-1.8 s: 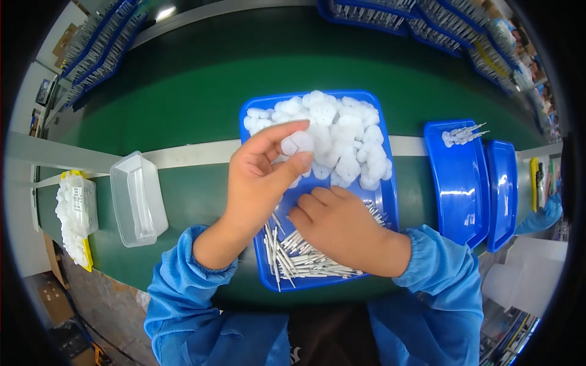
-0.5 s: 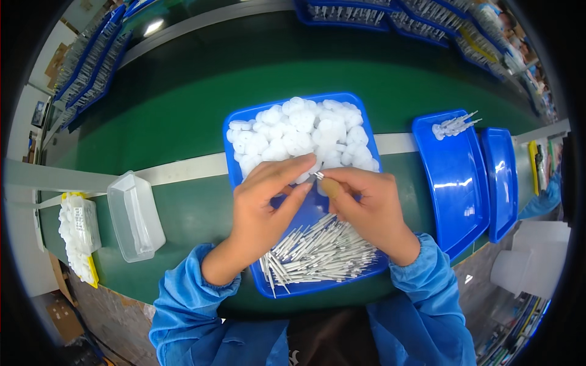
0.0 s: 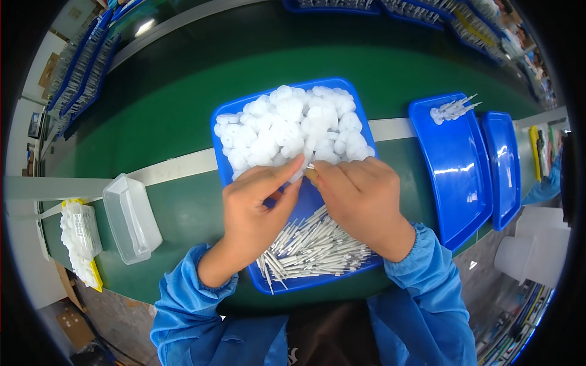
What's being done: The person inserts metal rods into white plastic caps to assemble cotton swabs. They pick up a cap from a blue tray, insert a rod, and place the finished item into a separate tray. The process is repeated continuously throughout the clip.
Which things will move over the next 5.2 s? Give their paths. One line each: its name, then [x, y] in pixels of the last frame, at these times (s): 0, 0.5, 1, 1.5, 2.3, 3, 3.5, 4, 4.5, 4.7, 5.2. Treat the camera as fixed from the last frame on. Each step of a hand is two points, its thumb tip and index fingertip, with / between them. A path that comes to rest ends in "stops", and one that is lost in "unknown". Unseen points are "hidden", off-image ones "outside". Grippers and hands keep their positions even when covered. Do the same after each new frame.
white plastic cap: [299, 171] [306, 175] [309, 187] [312, 189] [318, 192] [294, 172] [298, 176] [299, 177] [307, 184] [303, 183] [311, 189]
white metal-tipped rod: [311, 167] [318, 172] hidden hidden hidden [304, 205] [308, 207] [313, 201] [320, 204] [318, 202] [311, 207]
white metal-tipped rod: hidden hidden hidden hidden hidden hidden [332, 190] [335, 190] [320, 182] [315, 180] [330, 196]
left hand: [293, 184]/[302, 155] [309, 196]/[304, 157] [308, 207]/[313, 169] [310, 205]/[317, 171] [317, 210]/[324, 175] [294, 183]/[295, 150] [294, 187]/[300, 158] [295, 188]/[306, 162] [298, 195]/[311, 168] [297, 197]/[306, 168] [311, 210]/[311, 170]
right hand: [320, 180]/[320, 168] [327, 188]/[322, 172] [341, 201]/[322, 182] [340, 208]/[317, 191] [364, 196]/[349, 178] [348, 216]/[347, 215] [332, 192]/[326, 180] [328, 197]/[325, 182] [322, 192]/[327, 186] [318, 188]/[323, 185] [337, 198]/[331, 183]

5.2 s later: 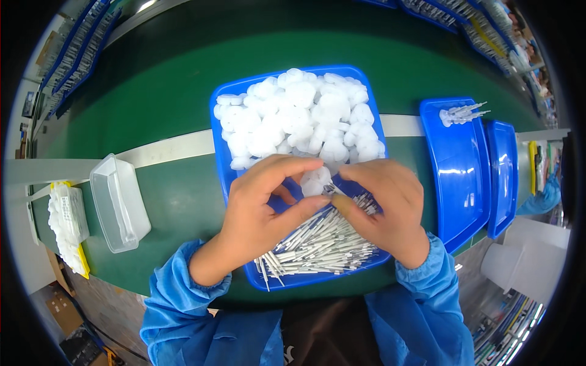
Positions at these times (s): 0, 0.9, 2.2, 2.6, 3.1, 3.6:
white plastic cap: [316, 181] [309, 176] [303, 168] [308, 173] [309, 179] [318, 172]
white metal-tipped rod: [316, 200] [301, 210] [309, 200] [311, 201] [319, 205] [332, 202]
white metal-tipped rod: [337, 190] [317, 204] [317, 197] [316, 198] [324, 203] [336, 202]
white metal-tipped rod: hidden hidden [340, 189] [340, 188] [322, 176] [334, 175]
left hand: [314, 203]/[318, 161] [301, 185]/[311, 164] [291, 184]/[307, 148] [292, 185]/[314, 159] [292, 193]/[315, 162] [315, 199]/[319, 154]
right hand: [343, 192]/[340, 176] [355, 216]/[340, 203] [330, 191]/[334, 180] [328, 190]/[334, 180] [327, 185]/[337, 185] [334, 185]/[337, 177]

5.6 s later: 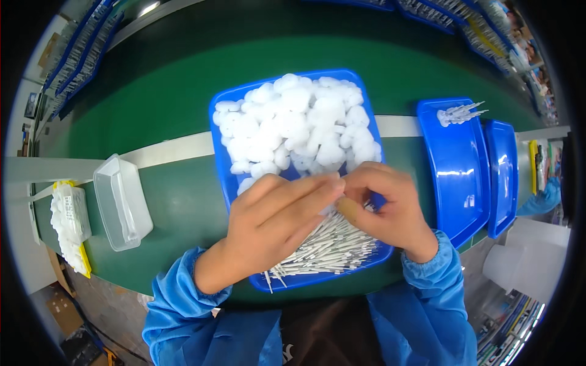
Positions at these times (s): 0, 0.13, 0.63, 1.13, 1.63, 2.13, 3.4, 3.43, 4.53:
white plastic cap: [331, 207] [321, 202] [311, 203] [437, 131] [439, 119] stops
white plastic cap: hidden hidden hidden hidden hidden [255, 186] [245, 177] [247, 174] [275, 148]
white metal-tipped rod: hidden hidden hidden hidden hidden hidden [325, 207] [322, 210] [323, 162]
left hand: [311, 215]/[326, 179] [290, 211]/[290, 156] [288, 215]/[307, 183] [267, 197]/[279, 188] [265, 192]/[276, 184] [256, 205]/[255, 179] [246, 182]/[245, 150] [248, 179]/[248, 147] [280, 157]/[279, 128]
right hand: [342, 205]/[339, 188] [335, 207]/[333, 195] [330, 204]/[327, 194] [440, 141]/[445, 135] [438, 144]/[439, 128] [309, 226]/[292, 215] [318, 211]/[319, 205] [317, 213]/[318, 206] [312, 164]/[314, 150]

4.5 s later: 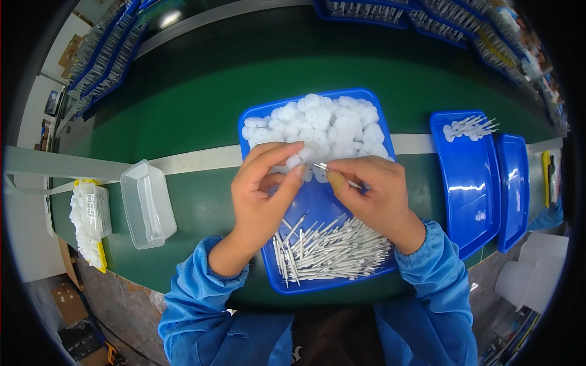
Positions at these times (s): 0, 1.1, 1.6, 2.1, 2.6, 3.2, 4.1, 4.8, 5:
white plastic cap: [296, 162] [296, 167] [295, 171] [298, 166] [302, 165] [313, 167] [317, 172] [328, 189] [330, 192]
white metal-tipped rod: [339, 176] [339, 177] [324, 173] [326, 170] [330, 180] [329, 174] [331, 172] hidden hidden
left hand: [299, 171]/[299, 144] [305, 175]/[300, 149] [304, 177]/[301, 153] [303, 173]/[308, 148] [304, 176]/[307, 151] [311, 178]/[316, 155] [326, 192]/[318, 150] [332, 209]/[332, 164] [327, 205]/[336, 174]
right hand: [329, 177]/[331, 164] [328, 177]/[329, 169] [329, 180]/[330, 167] [328, 184]/[331, 175] [327, 189]/[331, 180] [329, 184]/[333, 177] [334, 184]/[336, 173] [359, 201]/[337, 180] [365, 216]/[345, 203]

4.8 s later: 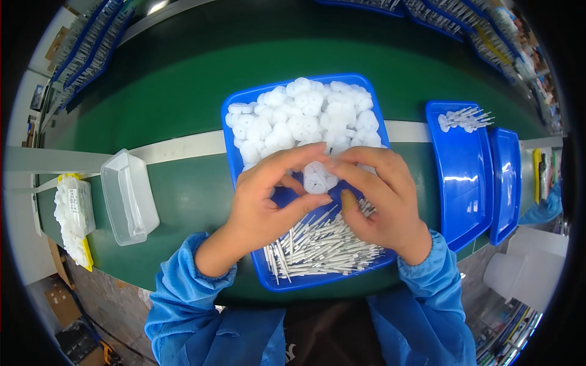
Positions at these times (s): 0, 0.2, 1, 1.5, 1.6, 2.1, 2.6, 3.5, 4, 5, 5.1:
white plastic cap: [320, 178] [322, 181] [293, 155] [304, 165] [304, 164] [310, 173] [310, 173] [314, 173] [314, 177] [310, 175] [310, 173]
white metal-tipped rod: hidden hidden [301, 190] [318, 197] [322, 195] [321, 192] [323, 202] [324, 199] [322, 211] [325, 198] [322, 192]
white metal-tipped rod: hidden hidden hidden [341, 186] [341, 185] [328, 182] [331, 183] [327, 183] [325, 188] [335, 186] [329, 185]
left hand: [324, 199]/[324, 150] [318, 195]/[329, 161] [288, 164]/[292, 131] [300, 176]/[307, 145] [300, 175]/[309, 145] [302, 180]/[319, 154] [307, 183]/[318, 158] [301, 182]/[315, 158] [311, 188]/[320, 161] [304, 187]/[315, 159] [304, 185]/[314, 157]
right hand: [353, 190]/[330, 168] [359, 206]/[338, 193] [348, 238]/[349, 232] [333, 189]/[336, 176] [335, 188]/[338, 176] [332, 193]/[335, 179] [337, 189]/[339, 175] [330, 199]/[334, 190] [330, 203]/[336, 189] [336, 198]/[340, 186] [331, 199]/[335, 187]

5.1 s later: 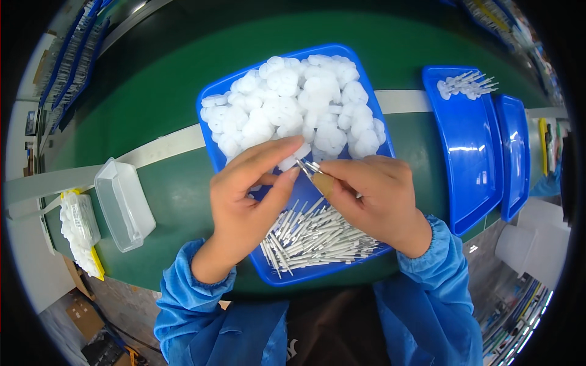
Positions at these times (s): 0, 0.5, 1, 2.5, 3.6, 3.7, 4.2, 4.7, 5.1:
white plastic cap: [294, 157] [295, 157] [293, 157] [298, 163] [309, 180] [311, 179] [316, 182] [324, 184] [307, 198]
white metal-tipped rod: [310, 178] [313, 183] [310, 187] [313, 191] hidden hidden hidden hidden [299, 167]
white metal-tipped rod: [318, 168] [321, 167] [318, 166] [319, 168] [333, 188] [331, 186] [322, 178] [314, 170] [307, 164]
left hand: [290, 171]/[296, 140] [287, 171]/[295, 142] [288, 171]/[295, 139] [290, 178]/[301, 147] [315, 204]/[313, 157] [318, 204]/[318, 155] [314, 207]/[323, 155] [316, 209]/[330, 153] [284, 209]/[288, 175]
right hand: [322, 184]/[325, 170] [330, 181]/[329, 169] [324, 180]/[328, 168] [323, 181]/[327, 172] [335, 184]/[334, 164] [348, 190]/[337, 167] [359, 203]/[333, 190] [365, 191]/[344, 170] [330, 203]/[321, 189]

